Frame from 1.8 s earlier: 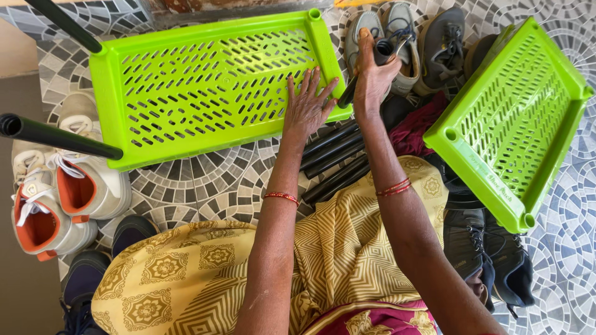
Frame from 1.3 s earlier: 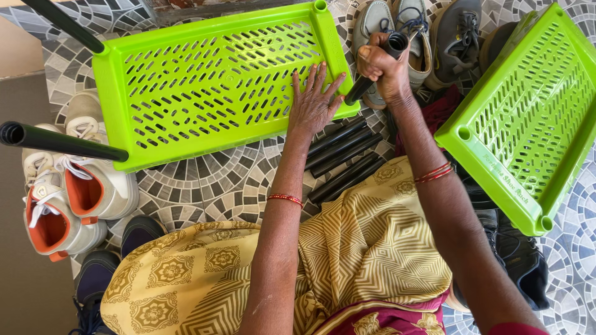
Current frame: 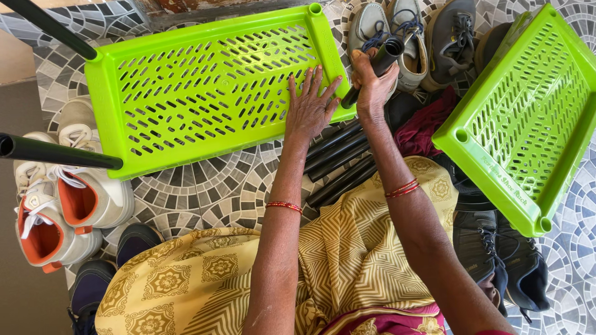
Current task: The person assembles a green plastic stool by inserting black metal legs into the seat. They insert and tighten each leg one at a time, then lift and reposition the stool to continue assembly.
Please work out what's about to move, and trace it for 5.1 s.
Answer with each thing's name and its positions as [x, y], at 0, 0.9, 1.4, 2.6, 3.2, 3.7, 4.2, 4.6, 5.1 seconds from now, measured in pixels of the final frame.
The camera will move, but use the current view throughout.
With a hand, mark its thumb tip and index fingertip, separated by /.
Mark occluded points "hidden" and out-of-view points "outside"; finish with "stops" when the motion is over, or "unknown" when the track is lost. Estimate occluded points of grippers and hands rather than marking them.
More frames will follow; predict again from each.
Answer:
left hand: [339, 99]/[340, 76] [346, 118]/[337, 79] stops
right hand: [358, 53]/[364, 65] [350, 64]/[354, 77] [349, 67]/[357, 72] [352, 58]/[356, 68] [350, 70]/[358, 74] [361, 51]/[367, 59] [354, 59]/[357, 66] [348, 73]/[355, 84] [354, 64]/[358, 68]

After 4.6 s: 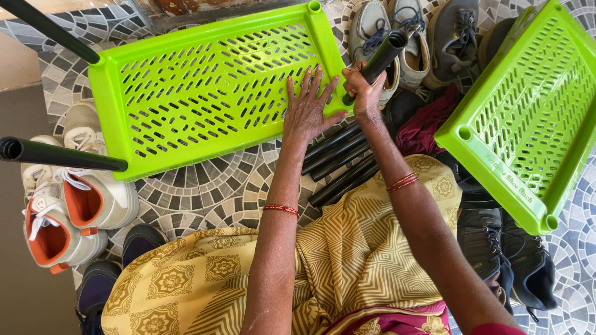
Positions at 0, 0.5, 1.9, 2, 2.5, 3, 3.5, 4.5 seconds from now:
right hand: [349, 71]/[356, 82] [354, 62]/[359, 65] [351, 75]/[363, 77] [348, 73]/[361, 78] [360, 48]/[362, 60] [360, 55]/[366, 65] [353, 69]/[362, 77] [357, 63]/[371, 70]

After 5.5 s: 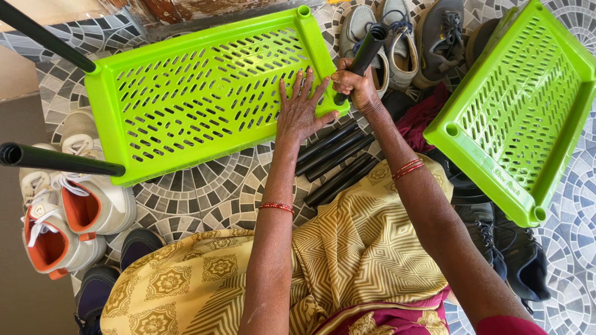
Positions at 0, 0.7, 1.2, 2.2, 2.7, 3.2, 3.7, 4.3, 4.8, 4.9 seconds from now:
black tube leg: [359, 65] [360, 67] [357, 67] [377, 74] [373, 66] stops
green slotted plastic seat panel: [213, 91] [214, 90] [214, 90] [230, 98] [230, 85] [231, 87] [229, 88] [226, 89] [230, 91] [231, 92]
left hand: [338, 116]/[327, 77] [338, 115]/[328, 75] [336, 114]/[327, 75] [320, 139]/[302, 91] [336, 124]/[327, 85] [335, 116]/[326, 83] [336, 118]/[328, 85] [337, 117]/[328, 85] [345, 97]/[327, 79] [344, 98]/[327, 75]
right hand: [335, 73]/[348, 76] [346, 55]/[355, 59] [338, 53]/[344, 66] [355, 71]/[365, 77] [350, 66]/[360, 70] [355, 64]/[361, 65] [368, 58]/[375, 60] [356, 59]/[364, 66] stops

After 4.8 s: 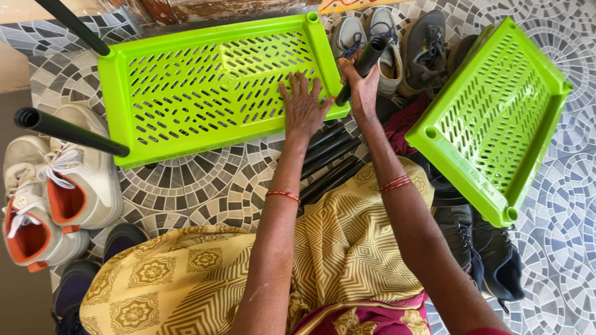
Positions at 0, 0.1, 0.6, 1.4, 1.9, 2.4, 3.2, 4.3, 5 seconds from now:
right hand: [344, 62]/[350, 68] [346, 60]/[353, 65] [351, 66]/[362, 70] [352, 73]/[361, 75] [348, 55]/[353, 65] [351, 66]/[360, 66] [340, 73]/[354, 77] [345, 57]/[349, 66] [342, 69]/[352, 75]

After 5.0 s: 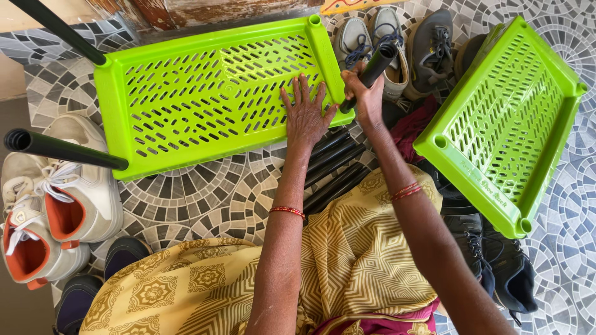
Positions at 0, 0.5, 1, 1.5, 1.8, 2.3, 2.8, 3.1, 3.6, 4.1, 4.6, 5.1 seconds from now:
black tube leg: [368, 78] [374, 77] [372, 77] [371, 75] [371, 79] [372, 77] [377, 73] [366, 89] [363, 88] [373, 81] [384, 65] [379, 80]
left hand: [337, 105]/[320, 83] [339, 106]/[322, 83] [340, 104]/[323, 82] [338, 105]/[321, 82] [339, 106]/[321, 83] [339, 104]/[322, 82] [338, 102]/[323, 81] [333, 116]/[317, 91] [318, 140]/[305, 106] [332, 130]/[313, 100] [342, 124]/[331, 90] [343, 124]/[329, 89]
right hand: [346, 76]/[356, 83] [356, 77]/[364, 77] [354, 64]/[360, 74] [352, 70]/[359, 72] [353, 66]/[359, 74] [354, 68]/[361, 72] [358, 70]/[366, 75] [349, 103]/[366, 81] [338, 136]/[351, 117] [350, 86]/[352, 80] [357, 74]/[369, 83] [359, 66]/[363, 81]

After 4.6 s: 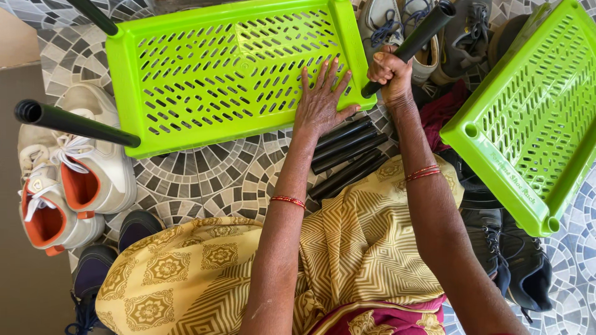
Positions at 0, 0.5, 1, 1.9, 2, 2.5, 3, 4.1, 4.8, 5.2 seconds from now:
black tube leg: [408, 48] [402, 64] [395, 57] [393, 57] [394, 59] [400, 54] [392, 58] [394, 58] stops
left hand: [359, 109]/[349, 73] [359, 109]/[347, 72] [358, 109]/[347, 72] [359, 107]/[348, 69] [360, 107]/[348, 69] [360, 106]/[347, 69] [359, 108]/[359, 75] stops
right hand: [380, 56]/[392, 67] [383, 48]/[386, 64] [373, 52]/[385, 63] [374, 49]/[376, 58] [373, 49]/[378, 57] [370, 61]/[384, 68] [377, 43]/[384, 52] [368, 60]/[381, 68] [374, 58]/[389, 66] [378, 47]/[384, 60]

